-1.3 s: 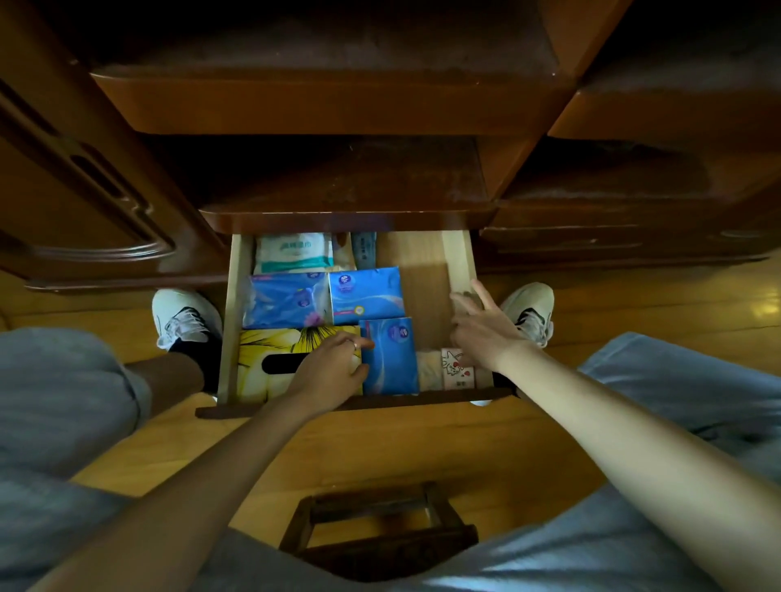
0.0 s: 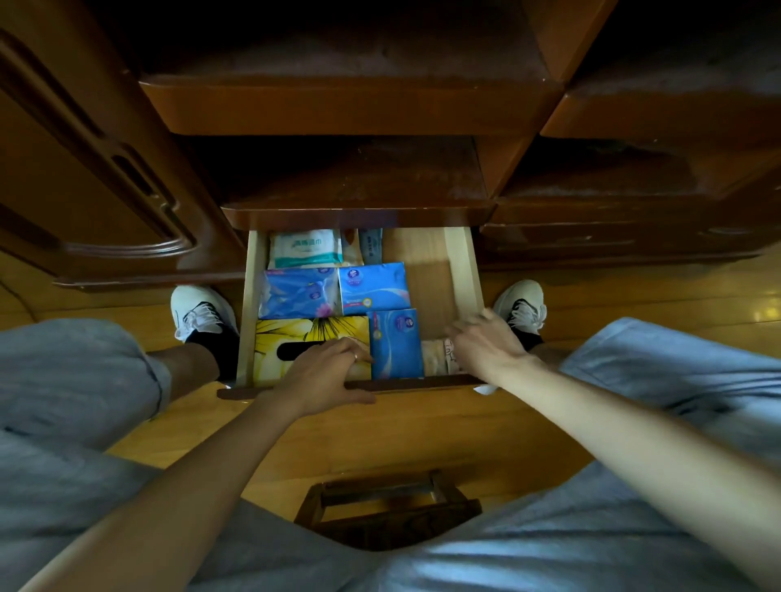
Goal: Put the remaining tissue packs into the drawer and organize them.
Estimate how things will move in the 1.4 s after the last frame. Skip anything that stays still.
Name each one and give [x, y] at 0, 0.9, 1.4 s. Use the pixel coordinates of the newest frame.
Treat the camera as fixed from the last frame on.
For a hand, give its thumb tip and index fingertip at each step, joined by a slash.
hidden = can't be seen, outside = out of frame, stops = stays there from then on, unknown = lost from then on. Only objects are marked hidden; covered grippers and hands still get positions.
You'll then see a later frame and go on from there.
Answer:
wooden drawer: [362, 314] [367, 253] [374, 231]
left hand: [378, 397]/[371, 357] [337, 275]/[340, 221] [322, 237]/[340, 193]
right hand: [460, 346]/[452, 333] [439, 281]/[445, 241] [441, 228]/[436, 201]

